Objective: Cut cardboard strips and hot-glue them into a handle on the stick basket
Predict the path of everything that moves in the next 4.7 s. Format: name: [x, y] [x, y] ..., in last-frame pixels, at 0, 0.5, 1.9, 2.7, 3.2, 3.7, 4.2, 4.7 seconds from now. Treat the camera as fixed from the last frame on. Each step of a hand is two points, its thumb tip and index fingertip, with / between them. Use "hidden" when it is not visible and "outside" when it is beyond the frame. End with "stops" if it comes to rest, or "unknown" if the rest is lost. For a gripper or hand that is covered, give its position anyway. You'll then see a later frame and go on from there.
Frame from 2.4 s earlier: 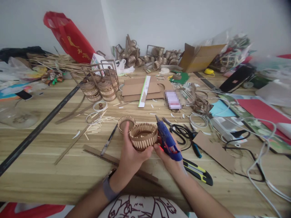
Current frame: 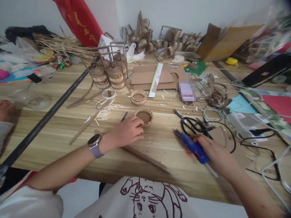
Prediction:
blue hot glue gun: [193, 147] [193, 142] [180, 136] [180, 136] [180, 136] [180, 136] [176, 135] [179, 133]
long cardboard strip: [133, 151] [133, 151] [138, 115] [161, 130] [142, 88] [147, 82] [141, 76] [132, 63]
left hand: [142, 135]/[140, 132] [135, 129]/[143, 128] [149, 127]/[147, 129] [133, 127]/[134, 128] [141, 117]/[141, 119] [144, 119]/[143, 118] [136, 112]/[135, 113] [141, 114]/[140, 114]
right hand: [198, 149]/[193, 147] [197, 143]/[193, 140] [156, 146]/[159, 153] [201, 129]/[196, 127] unknown

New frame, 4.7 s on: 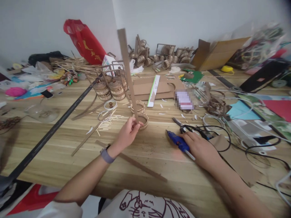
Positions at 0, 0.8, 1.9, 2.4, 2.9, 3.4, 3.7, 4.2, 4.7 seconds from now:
blue hot glue gun: [179, 142] [157, 144] [153, 144] stops
long cardboard strip: [129, 79] [128, 88] [132, 87] stops
right hand: [183, 144]/[177, 138] [160, 143]/[159, 144] [156, 142]/[156, 144] [156, 141]/[157, 144] stops

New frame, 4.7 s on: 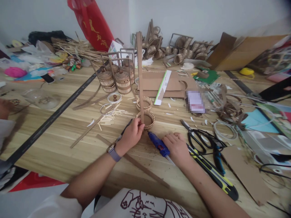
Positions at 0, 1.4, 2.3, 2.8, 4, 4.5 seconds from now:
blue hot glue gun: [159, 145] [159, 144] [192, 127] [168, 142] [159, 143] [160, 143]
right hand: [162, 141]/[163, 145] [162, 141]/[163, 145] [185, 141]/[181, 130] [163, 144]/[166, 145] [158, 144]/[161, 144] [159, 143]/[162, 145]

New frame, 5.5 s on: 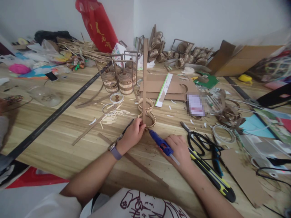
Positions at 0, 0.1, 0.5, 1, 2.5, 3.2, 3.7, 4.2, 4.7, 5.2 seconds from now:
blue hot glue gun: [161, 144] [161, 143] [162, 143] [162, 144] [176, 123] stops
round stick basket: [148, 121] [148, 121] [148, 121] [148, 121] [148, 121] [146, 123] [146, 122] [146, 122] [146, 122] [149, 130]
long cardboard strip: [145, 85] [145, 85] [145, 85] [145, 85] [158, 82] [180, 85] [171, 85] [168, 85] [167, 84] [164, 89]
left hand: [144, 125]/[143, 124] [144, 125]/[143, 125] [144, 125]/[143, 124] [144, 125]/[143, 124] [144, 126]/[144, 125] [144, 136]/[148, 126] [146, 134]/[146, 128] [149, 132]/[146, 130] [149, 131]/[146, 131] [149, 143]/[149, 140]
right hand: [161, 142]/[163, 145] [161, 143]/[163, 145] [161, 142]/[164, 145] [163, 142]/[164, 146] [175, 126]/[179, 128] [156, 125]/[158, 127] [153, 123]/[153, 125] [153, 122]/[152, 124] [152, 122]/[154, 125] [159, 130]/[156, 132]

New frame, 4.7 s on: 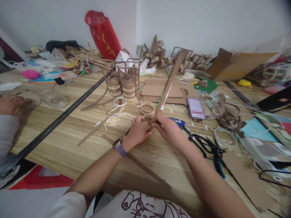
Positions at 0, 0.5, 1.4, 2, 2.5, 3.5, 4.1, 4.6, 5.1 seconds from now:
round stick basket: [148, 125] [151, 132] stops
long cardboard strip: [168, 88] [165, 93] [159, 97] [161, 97] [161, 98] [164, 99] [165, 99] [163, 102] [169, 102]
left hand: [151, 133]/[148, 134] [151, 144]/[152, 142] [149, 145]/[151, 141] [150, 144]/[150, 142] [150, 144]/[151, 141] [151, 142]/[151, 143] [151, 142]/[151, 143] stops
right hand: [154, 124]/[156, 127] [161, 131]/[159, 133] [150, 140]/[153, 141] [150, 140]/[153, 142] [150, 141]/[154, 142] [151, 140]/[153, 142] [152, 141]/[154, 141] [156, 136]/[155, 136] unknown

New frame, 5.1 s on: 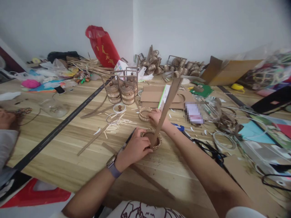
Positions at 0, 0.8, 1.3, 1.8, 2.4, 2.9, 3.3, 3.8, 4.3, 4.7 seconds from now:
round stick basket: [152, 139] [149, 142] [149, 142] [149, 142] [151, 144] stops
round stick basket: [148, 120] [150, 134] [150, 134] [150, 134] [151, 134] [152, 133] [152, 133] [153, 132] [152, 133] [152, 135]
long cardboard strip: [167, 108] [167, 110] [165, 111] [164, 111] [163, 113] [161, 115] [160, 114] [163, 114] stops
left hand: [153, 151]/[151, 150] [139, 131]/[143, 131] [140, 131]/[144, 133] [143, 132]/[148, 128] [151, 134]/[166, 132] [160, 142]/[172, 138] [159, 143]/[171, 138] [162, 143]/[173, 141] [161, 142]/[168, 142] [158, 139]/[164, 130]

